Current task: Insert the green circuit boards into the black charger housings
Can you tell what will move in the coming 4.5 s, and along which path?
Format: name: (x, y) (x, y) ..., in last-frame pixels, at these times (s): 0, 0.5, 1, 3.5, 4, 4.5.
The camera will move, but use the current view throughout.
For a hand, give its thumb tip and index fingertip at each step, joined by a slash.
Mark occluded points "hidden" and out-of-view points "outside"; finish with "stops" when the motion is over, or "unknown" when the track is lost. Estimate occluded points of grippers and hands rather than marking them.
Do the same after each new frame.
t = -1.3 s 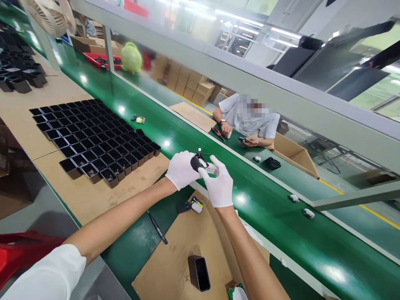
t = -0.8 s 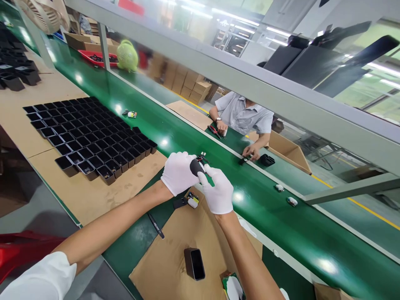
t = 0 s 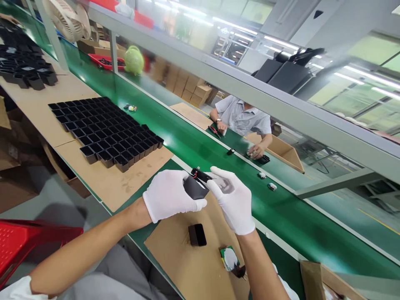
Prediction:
black charger housing with board inside: (196, 186) (196, 211) (220, 173) (171, 141) stops
black charger housing: hidden hidden hidden (144, 187) (155, 209) (182, 232)
green circuit board with black plug cover: hidden hidden hidden hidden (202, 208) (199, 216)
left hand: (201, 200)/(188, 193) (200, 216)/(186, 204) (214, 186)/(206, 181) (142, 192)/(141, 196) (159, 216)/(159, 196) (182, 243)/(185, 212)
right hand: (207, 180)/(210, 171) (209, 193)/(203, 185) (220, 180)/(226, 184) unknown

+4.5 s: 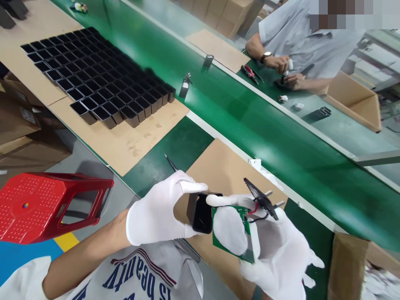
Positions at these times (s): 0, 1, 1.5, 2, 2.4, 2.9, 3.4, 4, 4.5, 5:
black charger housing: (201, 212) (201, 220) (200, 219) (201, 222) (200, 223) (198, 224) (197, 223) (196, 222) (196, 221) (197, 226)
green circuit board with black plug cover: (227, 195) (215, 225) (214, 224) (227, 235) (218, 234) (213, 230) (211, 229) (208, 228) (210, 227) (217, 237)
left hand: (201, 223)/(206, 189) (204, 233)/(219, 199) (203, 231)/(215, 199) (203, 236)/(212, 198) (197, 236)/(213, 200) (197, 236)/(213, 201) (195, 235)/(212, 199) (194, 232)/(209, 199) (195, 231)/(210, 199) (194, 235)/(212, 204)

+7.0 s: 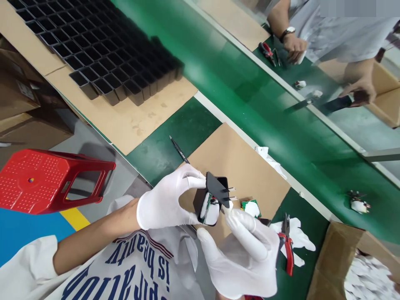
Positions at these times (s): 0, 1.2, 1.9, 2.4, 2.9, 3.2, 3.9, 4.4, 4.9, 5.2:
black charger housing: (206, 206) (186, 192) (209, 209) (192, 195) stops
green circuit board with black plug cover: (210, 209) (196, 191) (207, 187) (195, 191) stops
left hand: (206, 217)/(214, 190) (188, 197)/(189, 180) (207, 220)/(205, 192) (169, 171)/(172, 162) (165, 171)/(170, 167) (172, 191)/(179, 180) (186, 196)/(187, 183) stops
right hand: (200, 222)/(232, 216) (193, 203)/(194, 197) unknown

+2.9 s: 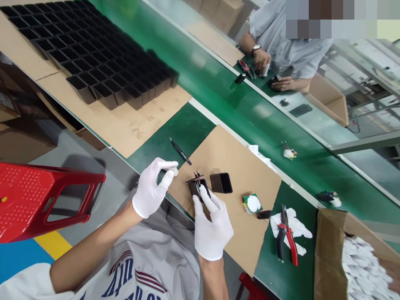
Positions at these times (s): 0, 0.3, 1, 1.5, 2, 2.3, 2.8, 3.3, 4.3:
black charger housing: (199, 189) (199, 188) (202, 189) (200, 190) (199, 190) (199, 191) (206, 196) (203, 193) (291, 183)
green circuit board with black plug cover: (200, 187) (201, 187) (204, 190) (203, 190) (201, 189) (202, 188) (207, 193) (204, 191) (310, 177)
left hand: (172, 168)/(176, 165) (178, 190)/(185, 178) (192, 195)/(191, 182) (191, 195)/(190, 181) (191, 194)/(190, 182) (191, 194)/(191, 183) (172, 178)/(172, 169) (175, 157)/(174, 152) (181, 163)/(180, 155)
right hand: (200, 194)/(204, 185) (198, 191)/(201, 179) (200, 195)/(211, 194) (199, 196)/(206, 196) (199, 197)/(205, 184) (200, 198)/(199, 184) (204, 204)/(203, 191) (201, 202)/(202, 187) (291, 186)/(307, 174)

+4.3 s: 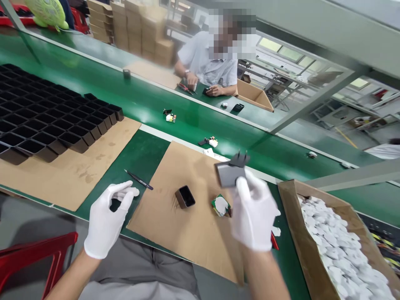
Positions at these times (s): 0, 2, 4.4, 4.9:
black charger housing: (229, 174) (77, 96) stops
green circuit board with black plug cover: (238, 165) (77, 94) stops
black charger housing: (185, 197) (193, 181) (184, 183) (184, 183)
green circuit board with black plug cover: (212, 142) (217, 184) (193, 179) (193, 179)
left hand: (133, 191)/(132, 184) (186, 187)/(195, 168) (194, 191)/(189, 169) (191, 184)/(190, 170)
right hand: (228, 178)/(237, 162) (209, 192)/(212, 171) (191, 186)/(198, 173) (193, 185)/(197, 172)

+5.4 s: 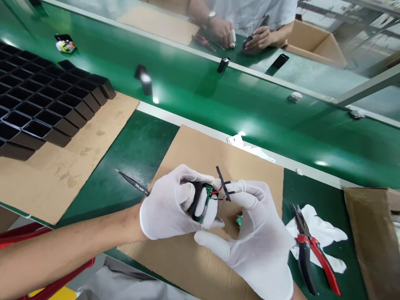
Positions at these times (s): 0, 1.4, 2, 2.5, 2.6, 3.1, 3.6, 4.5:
black charger housing: (197, 201) (188, 235) (222, 254) (182, 239) (183, 235) (188, 229) (189, 227) (190, 237)
green circuit board with black plug cover: (206, 205) (195, 231) (214, 218) (186, 232) (188, 228) (189, 227) (190, 227) (192, 235)
left hand: (212, 215)/(206, 182) (131, 228)/(121, 239) (127, 226)/(125, 231) (66, 229)/(117, 218) (66, 228)/(117, 219) (135, 238)/(137, 240) (175, 234)/(177, 211) (178, 236)/(172, 248)
right hand: (190, 220)/(212, 187) (189, 247)/(192, 235) (220, 246)/(211, 234) (192, 253)/(190, 242) (186, 249)/(185, 236) (192, 241)/(208, 228) (196, 240)/(198, 232) (196, 242)/(194, 233)

